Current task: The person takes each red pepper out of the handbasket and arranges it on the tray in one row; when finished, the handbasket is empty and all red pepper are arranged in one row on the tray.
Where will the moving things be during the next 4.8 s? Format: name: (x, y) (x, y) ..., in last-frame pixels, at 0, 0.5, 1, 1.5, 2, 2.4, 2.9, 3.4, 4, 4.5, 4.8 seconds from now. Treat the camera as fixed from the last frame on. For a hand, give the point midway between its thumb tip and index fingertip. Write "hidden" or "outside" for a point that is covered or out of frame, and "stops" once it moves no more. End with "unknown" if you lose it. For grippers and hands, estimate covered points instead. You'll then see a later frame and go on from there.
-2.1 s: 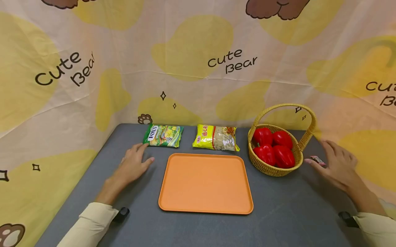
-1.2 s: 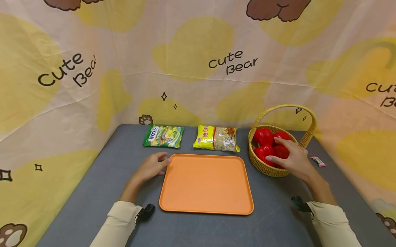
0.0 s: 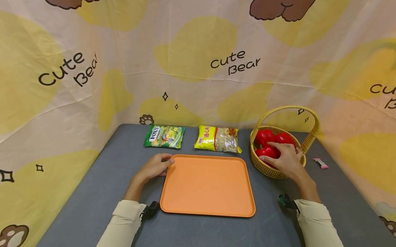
red bell pepper: (267, 154) (268, 152) (271, 148) (263, 149) (242, 154) (229, 160) (211, 161) (196, 161) (186, 163) (182, 162) (180, 161)
right hand: (262, 150) (267, 148) (273, 143) (265, 145) (244, 153) (230, 158) (211, 159) (197, 159) (186, 160) (180, 160) (179, 160)

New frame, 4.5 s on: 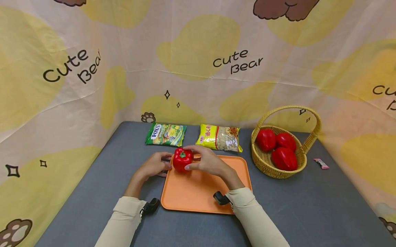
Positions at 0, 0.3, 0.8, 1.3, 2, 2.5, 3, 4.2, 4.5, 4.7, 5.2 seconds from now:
right hand: (182, 158) (180, 158) (180, 158) (179, 157) (183, 157) (205, 156) (229, 153) (271, 145) (277, 146) stops

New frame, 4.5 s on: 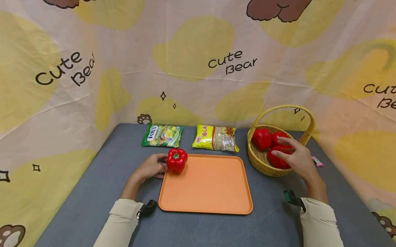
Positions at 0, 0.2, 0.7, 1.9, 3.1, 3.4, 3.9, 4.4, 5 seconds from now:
red bell pepper: (279, 157) (279, 157) (278, 157) (275, 158) (267, 147) (257, 149) (239, 154) (226, 159) (210, 160)
right hand: (273, 145) (274, 146) (272, 148) (271, 150) (268, 145) (258, 148) (240, 154) (226, 159) (210, 160)

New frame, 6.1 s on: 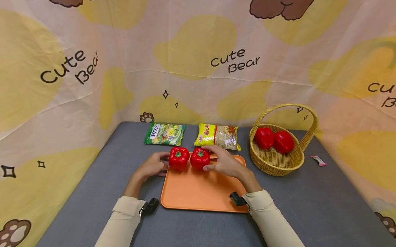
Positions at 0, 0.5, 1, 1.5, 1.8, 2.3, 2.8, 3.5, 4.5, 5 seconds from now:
right hand: (200, 158) (199, 158) (199, 157) (217, 156) (233, 154) (259, 145) (265, 134) (264, 129) (263, 137) (261, 141)

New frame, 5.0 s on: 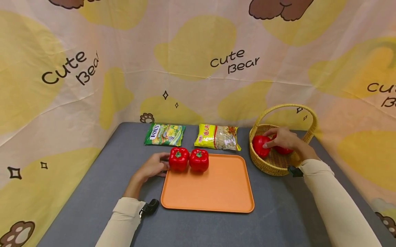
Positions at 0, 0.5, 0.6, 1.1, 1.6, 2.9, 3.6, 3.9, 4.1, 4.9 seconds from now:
red bell pepper: (262, 145) (262, 147) (262, 147) (265, 147) (273, 146) (241, 155) (227, 159) (223, 161) stops
right hand: (261, 141) (262, 143) (262, 144) (265, 140) (270, 141) (238, 155) (224, 159) (220, 160) stops

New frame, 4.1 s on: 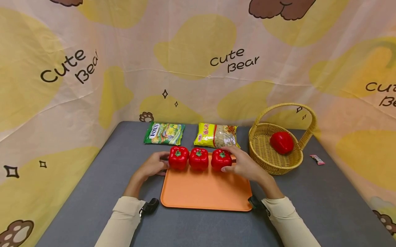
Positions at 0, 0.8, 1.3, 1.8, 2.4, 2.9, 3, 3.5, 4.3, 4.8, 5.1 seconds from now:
right hand: (219, 159) (219, 158) (219, 158) (225, 156) (249, 151) (266, 142) (268, 140) (271, 131) (271, 129) (271, 130) (270, 133)

